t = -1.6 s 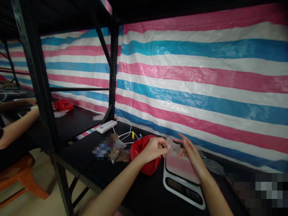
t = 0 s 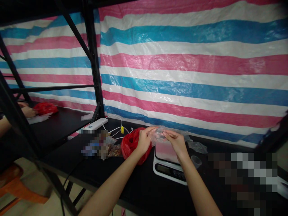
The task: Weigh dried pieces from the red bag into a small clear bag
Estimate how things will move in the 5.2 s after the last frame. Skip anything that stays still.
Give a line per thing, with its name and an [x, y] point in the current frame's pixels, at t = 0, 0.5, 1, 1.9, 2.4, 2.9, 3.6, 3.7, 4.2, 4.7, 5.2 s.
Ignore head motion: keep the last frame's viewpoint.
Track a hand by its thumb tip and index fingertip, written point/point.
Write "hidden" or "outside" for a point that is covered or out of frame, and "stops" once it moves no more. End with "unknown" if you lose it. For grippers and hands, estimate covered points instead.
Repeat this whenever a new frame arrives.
small clear zip bag: [158, 135] [161, 139] [158, 131] [161, 139] [158, 136] [160, 139] [170, 147] [170, 149] stops
red plastic bag of dried pieces: [135, 146] [135, 146] [135, 146] [135, 146] [135, 146] [135, 146] [135, 146] [135, 146] [135, 146] [134, 145] [130, 148]
small clear plastic cup: [196, 161] [196, 161] [196, 161] [196, 161] [196, 161] [196, 161] [196, 161] [196, 161] [196, 161] [199, 156] hidden
left hand: [154, 130]/[159, 128] [160, 137]/[164, 130] [155, 132]/[155, 122] [165, 148]/[163, 131] [163, 142]/[159, 125] [161, 141]/[159, 126] [132, 146]/[135, 138] [128, 152]/[132, 148] [129, 151]/[132, 148] [129, 152]/[128, 152] [122, 153]/[123, 147]
right hand: [163, 132]/[162, 130] [167, 131]/[167, 130] [165, 131]/[170, 123] [161, 135]/[161, 133] [164, 134]/[164, 137] [156, 138]/[153, 138] [183, 146]/[181, 147] [182, 145]/[182, 146] [197, 165]/[208, 155] [198, 156]/[204, 154] [138, 141]/[134, 136]

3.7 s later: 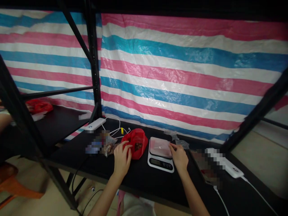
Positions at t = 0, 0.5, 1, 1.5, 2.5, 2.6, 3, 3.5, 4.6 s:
red plastic bag of dried pieces: [136, 144] [136, 144] [134, 144] [130, 146] [131, 140] [130, 139] [127, 138] [132, 142] [133, 142]
left hand: [129, 149]/[132, 146] [129, 149]/[131, 146] [129, 149]/[128, 150] [123, 151]/[123, 146] [120, 147]/[122, 144] [120, 147]/[123, 144] [121, 148]/[122, 145] [125, 148]/[127, 146] [124, 149]/[122, 153]
right hand: [170, 143]/[170, 144] [181, 158]/[189, 150] [181, 151]/[186, 149] [136, 140]/[133, 136] [142, 119]/[141, 119] [141, 118]/[140, 117] [137, 117]/[139, 116] [140, 122]/[140, 120] [135, 137]/[128, 139]

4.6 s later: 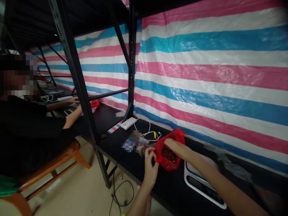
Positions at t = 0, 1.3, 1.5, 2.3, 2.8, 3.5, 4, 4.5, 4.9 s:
small clear zip bag: [202, 164] [202, 164] [202, 164] [202, 164] [206, 164] [210, 162] [199, 156] [200, 157] [202, 158]
small clear plastic cup: hidden [169, 153] [178, 157] [253, 188] [269, 206] [243, 190] [235, 188] [220, 154] [220, 156]
left hand: [159, 156]/[157, 160] [159, 153]/[163, 154] [154, 153]/[157, 152] [209, 191]/[219, 185] [226, 184]/[215, 155] [224, 172]/[219, 156] [209, 159]/[207, 151] [209, 162]/[208, 152] [213, 164]/[210, 152]
right hand: [170, 146]/[162, 146] [166, 157]/[163, 150] unknown

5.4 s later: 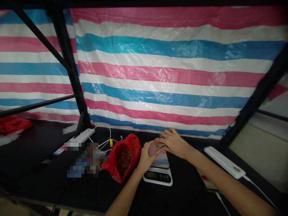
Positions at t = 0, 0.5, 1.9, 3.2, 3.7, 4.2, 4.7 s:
small clear zip bag: [154, 149] [153, 149] [150, 158] [150, 158] [150, 158] [159, 155] [159, 151]
small clear plastic cup: [161, 143] [158, 140] [119, 163] [121, 158] [154, 148] [173, 157] [173, 156]
left hand: [159, 151]/[156, 142] [158, 151]/[156, 143] [112, 173]/[102, 166] [105, 170]/[105, 164] [144, 181]/[147, 173] [165, 165]/[162, 146] [164, 157]/[162, 144]
right hand: [160, 147]/[156, 140] [160, 141]/[154, 139] [122, 162]/[118, 158] [119, 163]/[120, 155] [154, 153]/[153, 143] [172, 160]/[173, 154] [172, 159]/[172, 152]

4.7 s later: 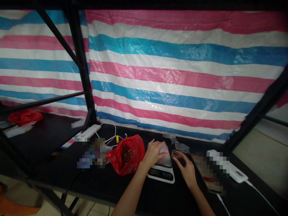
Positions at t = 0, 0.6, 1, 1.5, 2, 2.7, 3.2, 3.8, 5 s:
small clear zip bag: [162, 149] [157, 143] [157, 143] [161, 149] [158, 154] [158, 154] [158, 154] [158, 154] [163, 154]
small clear plastic cup: [176, 155] [164, 137] [161, 138] [164, 136] [163, 145] [140, 154] [127, 159] [128, 158] [182, 157]
left hand: [168, 156]/[166, 143] [162, 147]/[159, 138] [161, 146]/[159, 137] [164, 153]/[163, 142] [155, 166]/[160, 161] [119, 164]/[116, 157] [116, 159]/[116, 155] [111, 159]/[112, 155] [167, 157]/[166, 145]
right hand: [175, 158]/[175, 152] [166, 141]/[163, 135] [165, 139]/[160, 135] [170, 139]/[161, 134] [163, 151]/[160, 141] [127, 154]/[124, 153] [129, 162]/[125, 160] [126, 163]/[127, 154] [180, 159]/[179, 151]

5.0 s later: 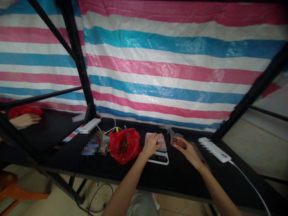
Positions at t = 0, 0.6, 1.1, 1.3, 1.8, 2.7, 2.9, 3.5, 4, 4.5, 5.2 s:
small clear zip bag: [159, 141] [154, 137] [152, 136] [153, 137] [152, 137] [155, 143] [155, 143] [155, 143] [155, 144] [155, 143] [156, 152]
small clear plastic cup: [175, 142] [166, 131] [160, 130] [159, 130] [158, 130] [171, 145] [171, 145] [171, 145] [171, 145] hidden hidden
left hand: [162, 144]/[162, 133] [159, 139]/[154, 130] [156, 137]/[152, 130] [156, 137]/[152, 130] [157, 138]/[153, 131] [144, 138]/[147, 136] [143, 138]/[146, 137] [148, 139]/[150, 139] [147, 138]/[149, 138] [147, 141]/[150, 139] [154, 142]/[155, 144]
right hand: [174, 145]/[173, 138] [167, 134]/[165, 129] [162, 131]/[158, 127] [161, 131]/[158, 128] [161, 130]/[156, 128] [170, 147]/[173, 141] [174, 145]/[176, 139] [177, 145]/[175, 142] [166, 146]/[166, 143] [161, 141]/[160, 142] [166, 145]/[165, 137]

